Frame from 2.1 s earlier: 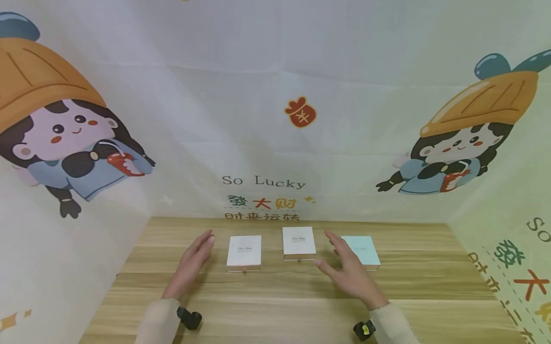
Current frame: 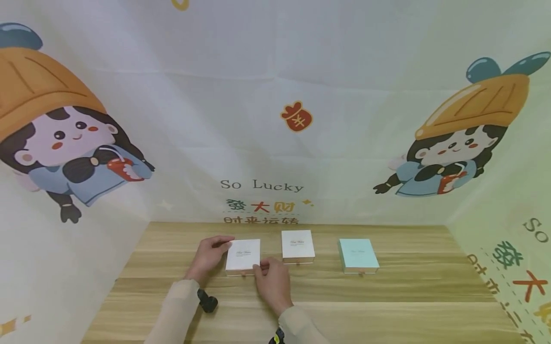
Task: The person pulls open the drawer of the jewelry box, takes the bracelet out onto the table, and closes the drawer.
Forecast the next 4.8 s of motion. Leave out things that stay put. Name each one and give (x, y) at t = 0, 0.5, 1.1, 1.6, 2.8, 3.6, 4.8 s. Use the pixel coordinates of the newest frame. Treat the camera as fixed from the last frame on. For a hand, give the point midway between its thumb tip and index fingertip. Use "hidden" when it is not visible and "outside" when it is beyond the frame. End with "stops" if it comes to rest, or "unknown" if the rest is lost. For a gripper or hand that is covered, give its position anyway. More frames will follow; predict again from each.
white jewelry box with drawer: (244, 256) (244, 257) (242, 260) (239, 267) (237, 287) (237, 289) (241, 290)
left hand: (228, 236) (228, 236) (223, 242) (217, 254) (217, 290) (219, 286) (247, 282)
right hand: (251, 258) (251, 260) (252, 261) (251, 262) (251, 265) (249, 264) (250, 283)

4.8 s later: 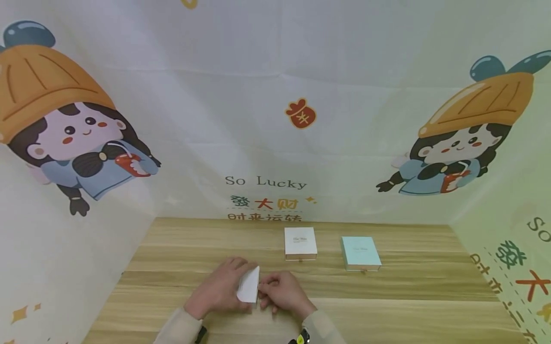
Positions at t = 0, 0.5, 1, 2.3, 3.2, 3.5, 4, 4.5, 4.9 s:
right hand: (253, 279) (253, 277) (253, 279) (262, 279) (268, 280) (270, 280) (273, 281) stops

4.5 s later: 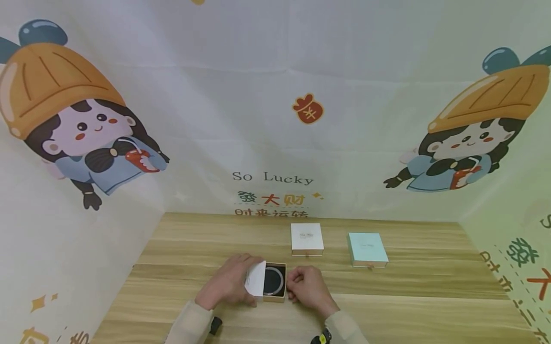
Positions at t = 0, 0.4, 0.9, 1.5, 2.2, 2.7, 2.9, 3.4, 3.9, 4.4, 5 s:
right hand: (281, 276) (283, 277) (285, 277) (288, 276) (289, 276) (290, 275) (290, 275) (291, 275) (292, 271) (291, 265) (271, 272)

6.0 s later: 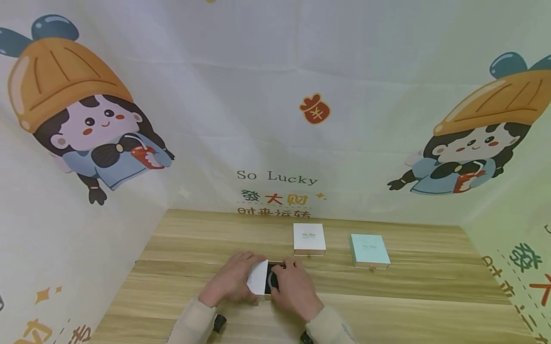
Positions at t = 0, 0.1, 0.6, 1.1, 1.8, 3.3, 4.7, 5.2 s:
silver bangle bracelet: (281, 280) (281, 280) (279, 280) (278, 278) (278, 276) hidden (275, 337) (275, 337)
right hand: (267, 271) (267, 271) (267, 275) (265, 272) (264, 268) (253, 332) (254, 322) (268, 287)

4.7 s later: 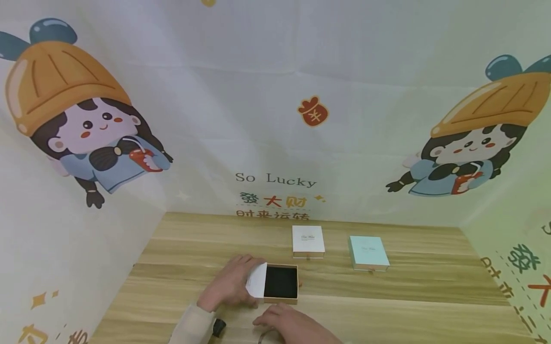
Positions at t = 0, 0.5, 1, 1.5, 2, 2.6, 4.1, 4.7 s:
right hand: (253, 325) (267, 290) (290, 268) (292, 272) (291, 276) (289, 278) (282, 279) (278, 278)

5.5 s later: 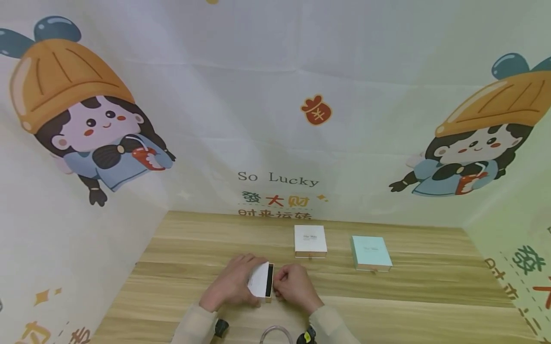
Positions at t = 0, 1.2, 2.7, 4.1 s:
left hand: (258, 274) (258, 271) (234, 276) (229, 262)
right hand: (270, 277) (266, 270) (258, 262) (262, 276)

